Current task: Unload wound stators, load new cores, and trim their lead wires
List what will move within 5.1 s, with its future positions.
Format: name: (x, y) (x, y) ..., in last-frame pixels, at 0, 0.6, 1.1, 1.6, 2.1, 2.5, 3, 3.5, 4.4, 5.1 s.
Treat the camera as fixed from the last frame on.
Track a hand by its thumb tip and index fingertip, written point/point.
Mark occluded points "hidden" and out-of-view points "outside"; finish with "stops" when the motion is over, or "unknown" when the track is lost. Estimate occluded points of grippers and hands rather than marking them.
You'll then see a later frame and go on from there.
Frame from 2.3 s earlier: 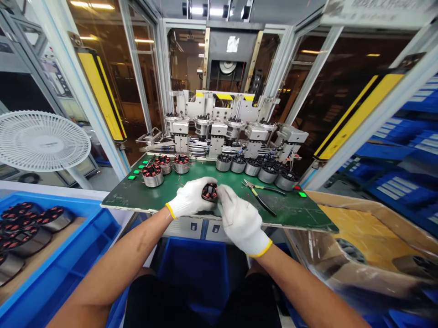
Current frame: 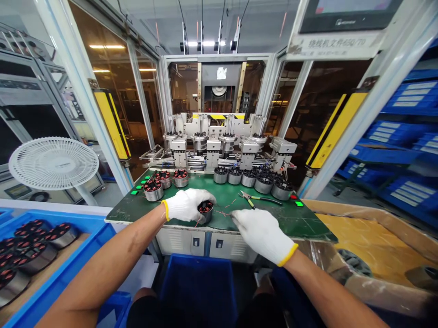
left hand: (202, 219)/(215, 203) (213, 202)/(211, 199) (210, 212)/(211, 196) (210, 212)/(214, 202) (208, 213)/(212, 202) (207, 212)/(210, 199) (211, 228)/(213, 227) (201, 211)/(212, 209) (205, 219)/(211, 212) (206, 214)/(211, 210)
right hand: (235, 216)/(237, 218) (203, 188)/(206, 188) (223, 213)/(218, 202) (212, 221)/(213, 228) (233, 193)/(227, 189) (220, 214)/(217, 211) (222, 213)/(215, 209) (218, 213)/(217, 213) (208, 223)/(210, 220) (215, 212)/(213, 203)

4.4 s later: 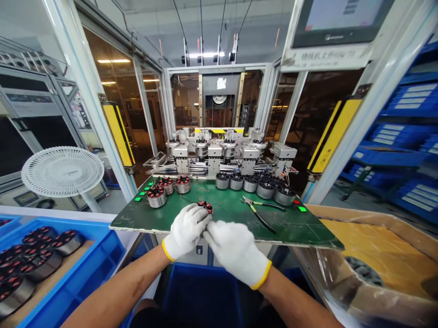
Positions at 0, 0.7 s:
right hand: (210, 229)/(212, 227) (217, 218)/(214, 209)

